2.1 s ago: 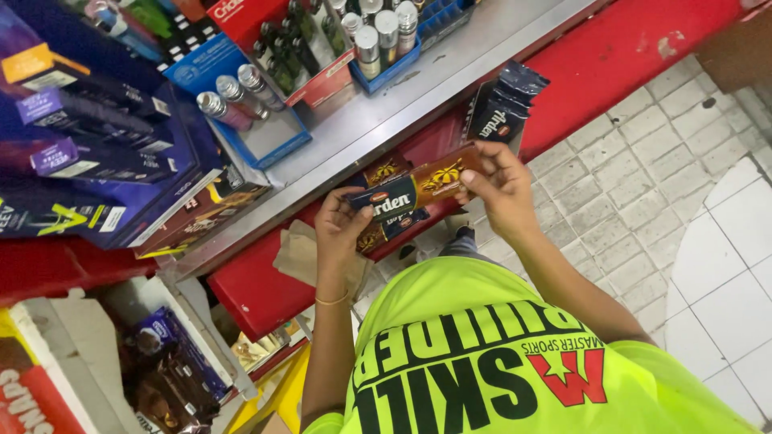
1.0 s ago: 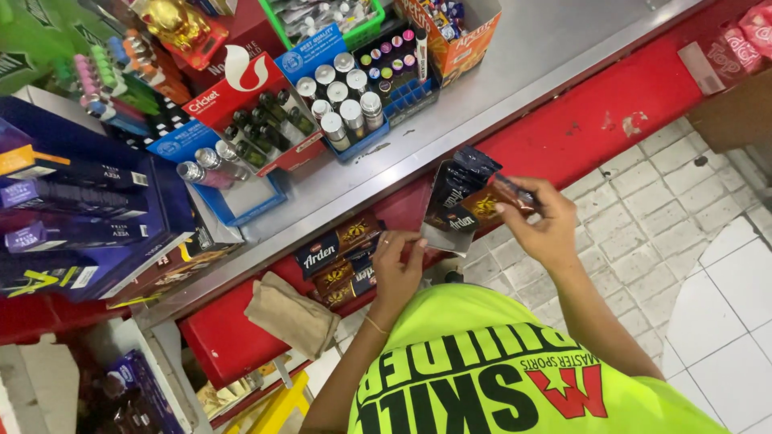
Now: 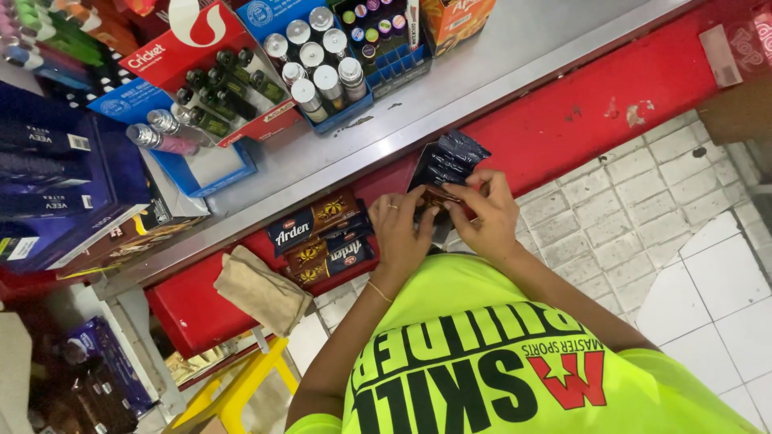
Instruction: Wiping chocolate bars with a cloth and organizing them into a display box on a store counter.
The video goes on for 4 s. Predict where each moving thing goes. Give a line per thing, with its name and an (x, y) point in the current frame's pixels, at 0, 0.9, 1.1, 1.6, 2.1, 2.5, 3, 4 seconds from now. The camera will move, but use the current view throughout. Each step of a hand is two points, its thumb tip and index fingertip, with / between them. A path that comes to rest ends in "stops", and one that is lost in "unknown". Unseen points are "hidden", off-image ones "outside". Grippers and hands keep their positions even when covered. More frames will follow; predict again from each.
Arden chocolate bar, navy and brown: (439, 201) (426, 206) (422, 209) (412, 222) (414, 217) (414, 215) (407, 215) (423, 195)
Arden chocolate bar, navy and brown: (311, 221) (311, 221) (301, 226) (309, 214) (300, 220) (316, 216) (310, 223) (379, 242)
left hand: (438, 205)/(426, 188) (300, 246)/(287, 243) (300, 251)/(279, 244) (285, 234)/(276, 231) (283, 238)/(280, 236) (296, 219)/(293, 223) (297, 230)/(282, 229) (351, 229)/(346, 211)
right hand: (447, 200)/(445, 186) (442, 208)/(442, 192) (437, 212)/(437, 193) (426, 232)/(431, 210) (427, 219)/(441, 200) (429, 219)/(446, 198) (420, 219)/(423, 209) (446, 196)/(436, 183)

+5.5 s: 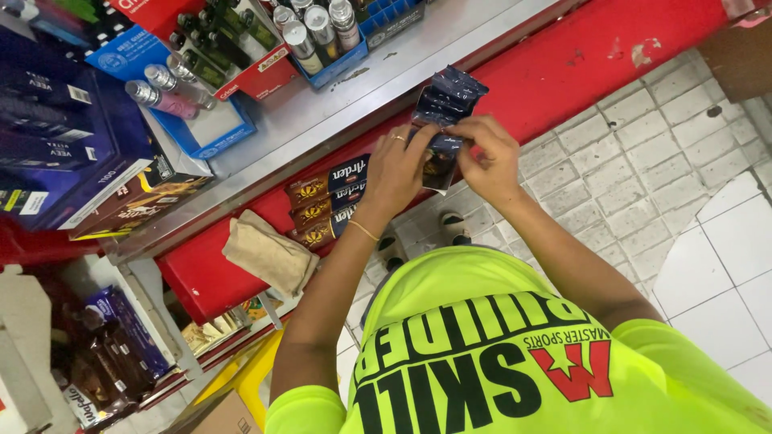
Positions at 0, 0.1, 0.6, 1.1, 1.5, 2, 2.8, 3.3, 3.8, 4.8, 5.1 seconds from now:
Arden chocolate bar, navy and brown: (434, 125) (433, 128) (448, 119) stops
Arden chocolate bar, navy and brown: (442, 153) (442, 157) (435, 148) (437, 147) (440, 147) (442, 144) (449, 135) (445, 128) stops
Arden chocolate bar, navy and brown: (328, 180) (328, 180) (328, 180) (328, 180) (328, 180) (328, 180) (328, 180) (323, 180) (332, 176) (321, 181) (369, 179)
left hand: (433, 153)/(440, 123) (434, 155)/(440, 128) (435, 162)/(413, 105) (443, 166)/(416, 98) (444, 168)/(432, 89) (444, 167)/(435, 88) (453, 154)/(444, 98) (316, 187)/(312, 190) (309, 182)/(294, 194) (288, 206)/(268, 188) (345, 196)/(337, 175)
right hand: (462, 145)/(447, 132) (461, 147)/(447, 134) (463, 150)/(470, 112) (470, 123)/(473, 92) (466, 126)/(482, 92) (446, 156)/(483, 89) (442, 150)/(459, 92) (440, 146)/(457, 93) (445, 143)/(462, 94) (444, 134)/(456, 91) (444, 133)/(456, 89)

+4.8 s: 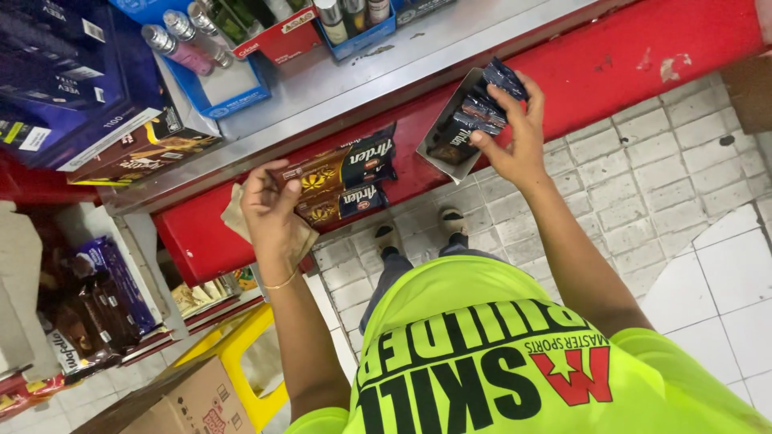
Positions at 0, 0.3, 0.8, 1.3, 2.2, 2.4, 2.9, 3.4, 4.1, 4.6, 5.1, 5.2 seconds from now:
Arden chocolate bar, navy and brown: (340, 163) (394, 169) (423, 142) (451, 145) (474, 143) (473, 139) (462, 133) stops
Arden chocolate bar, navy and brown: (359, 178) (359, 178) (359, 178) (359, 178) (359, 178) (359, 178) (359, 178) (348, 176) (320, 143) (414, 153) (500, 158) (509, 158)
left hand: (302, 183)/(285, 162) (364, 181)/(360, 159) (376, 146)/(373, 123) (409, 151)/(424, 123) (448, 139)/(464, 120) (445, 141)/(460, 118) (411, 140)/(422, 112) (364, 190)/(360, 162) (312, 138)/(295, 126) (386, 136)/(394, 144) (421, 147)/(409, 128) (428, 160)/(419, 141)
right hand: (470, 132)/(489, 90) (470, 131)/(490, 88) (471, 133)/(489, 87) (473, 130)/(493, 88) (476, 128)/(495, 86) (462, 147)/(488, 90) (467, 140)/(485, 91) (469, 140)/(490, 93) (454, 141)/(486, 91) (445, 195)/(482, 134) (536, 179)/(568, 160) (545, 173)/(572, 150)

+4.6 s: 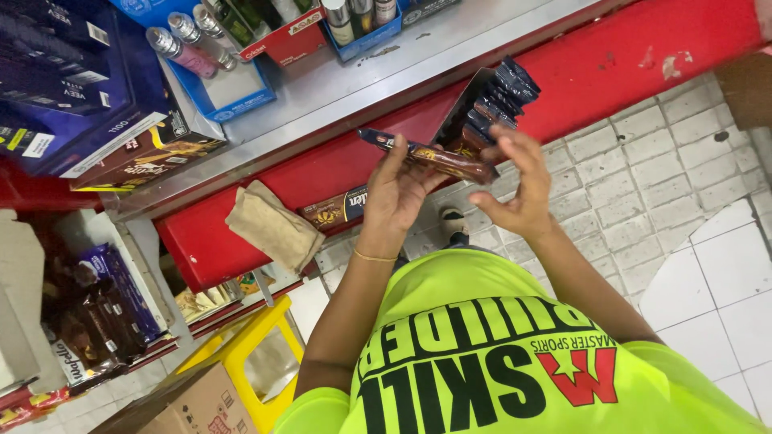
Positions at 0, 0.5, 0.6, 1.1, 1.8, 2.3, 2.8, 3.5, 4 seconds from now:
Arden chocolate bar, navy and brown: (428, 156) (520, 156) (528, 155) (486, 142) (469, 149) (471, 149) (479, 145) stops
Arden chocolate bar, navy and brown: (343, 209) (343, 209) (343, 209) (343, 209) (343, 209) (356, 209) (363, 205) (450, 180) (510, 172)
left hand: (398, 140)/(404, 148) (433, 150)/(419, 131) (439, 162)/(429, 144) (477, 186)/(475, 162) (475, 190)/(471, 171) (390, 218)/(372, 187) (374, 203)/(369, 183) (406, 169)/(399, 158) (464, 189)/(463, 161)
right hand: (462, 196)/(498, 135) (549, 179)/(581, 159) (558, 172)/(585, 149) (493, 153)/(494, 144) (475, 166)/(469, 154) (477, 163)/(475, 151) (480, 161)/(502, 133) (471, 212)/(493, 171) (521, 188)/(530, 160)

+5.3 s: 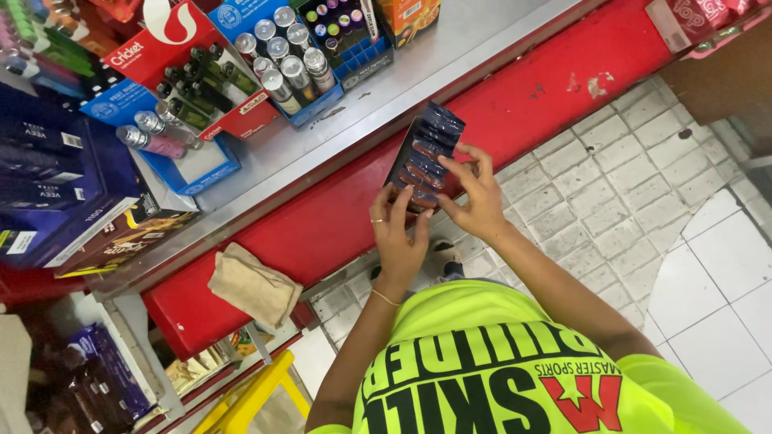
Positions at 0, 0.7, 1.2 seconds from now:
left hand: (434, 212)/(412, 189) (435, 202)/(408, 184) (450, 202)/(409, 190)
right hand: (436, 192)/(441, 157) (440, 191)/(443, 160) (449, 169)/(450, 132)

